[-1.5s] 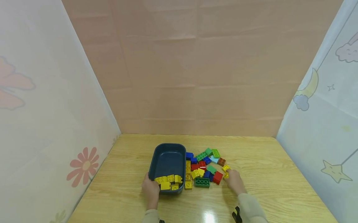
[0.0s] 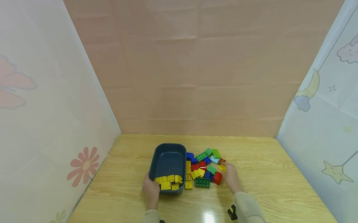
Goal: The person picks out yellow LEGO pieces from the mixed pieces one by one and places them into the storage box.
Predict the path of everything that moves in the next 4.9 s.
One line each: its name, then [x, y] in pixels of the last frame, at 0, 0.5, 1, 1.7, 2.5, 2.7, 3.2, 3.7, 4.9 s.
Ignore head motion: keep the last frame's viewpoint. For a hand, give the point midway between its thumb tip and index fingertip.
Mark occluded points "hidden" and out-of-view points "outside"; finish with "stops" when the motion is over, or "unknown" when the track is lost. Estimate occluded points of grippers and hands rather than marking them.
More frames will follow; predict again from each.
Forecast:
yellow square LEGO brick: [222, 168] [208, 164] [192, 162] [178, 166] hidden hidden hidden hidden [179, 175]
right hand: [226, 170] [209, 166] [194, 164] [181, 168] [182, 177] [182, 178] [181, 179] [181, 178] [221, 167]

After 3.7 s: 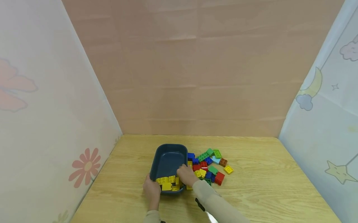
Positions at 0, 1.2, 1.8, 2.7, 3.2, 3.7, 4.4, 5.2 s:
yellow square LEGO brick: [228, 170] hidden [226, 169] [227, 170] [226, 169] [219, 162] [188, 160] [171, 176]
right hand: [182, 179] [222, 168] [230, 171] [233, 175] [231, 174] [222, 166] [190, 164] [173, 179]

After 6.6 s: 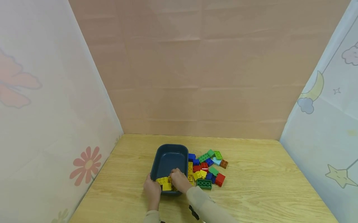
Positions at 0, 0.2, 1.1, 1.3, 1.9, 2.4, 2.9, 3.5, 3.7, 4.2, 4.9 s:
yellow square LEGO brick: [197, 175] [197, 175] [197, 175] [197, 175] [196, 176] [196, 176] [195, 175] [195, 170] [194, 168] [182, 161] [170, 176]
right hand: [172, 182] [173, 179] [195, 171] [196, 174] [198, 179] [198, 180] [197, 180] [197, 172] [196, 170] [183, 164] [171, 179]

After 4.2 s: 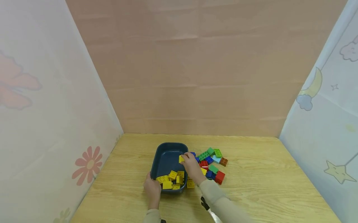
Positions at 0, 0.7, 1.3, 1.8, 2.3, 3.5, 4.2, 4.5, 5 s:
yellow square LEGO brick: [181, 159] [170, 174] [167, 170] stops
yellow square LEGO brick: [204, 172] [204, 172] [204, 172] [204, 172] [204, 172] [201, 170] [197, 164] [196, 161] [182, 160]
right hand: [183, 162] [171, 177] [169, 178] [167, 178] [176, 170] [202, 173] [202, 169] [197, 162] [183, 161]

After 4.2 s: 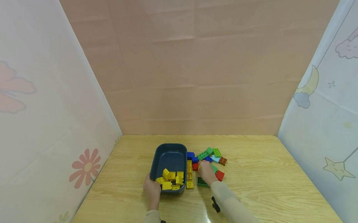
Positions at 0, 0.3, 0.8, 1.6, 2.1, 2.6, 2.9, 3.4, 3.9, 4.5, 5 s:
yellow square LEGO brick: [197, 164] [195, 161] [181, 161] hidden hidden hidden hidden [178, 165] stops
right hand: [202, 170] [197, 163] [183, 162] [180, 170] [180, 173] [179, 171] [179, 171] [182, 166] [192, 166] [190, 177] [188, 187]

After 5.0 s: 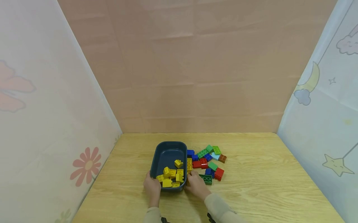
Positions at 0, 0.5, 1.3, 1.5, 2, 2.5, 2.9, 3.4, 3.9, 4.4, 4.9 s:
yellow square LEGO brick: [188, 182] [188, 182] [188, 160] [182, 162] [174, 169] stops
right hand: [188, 185] [189, 186] [190, 167] [182, 169] [177, 174] [179, 174] [179, 167] [192, 168] [191, 179] stops

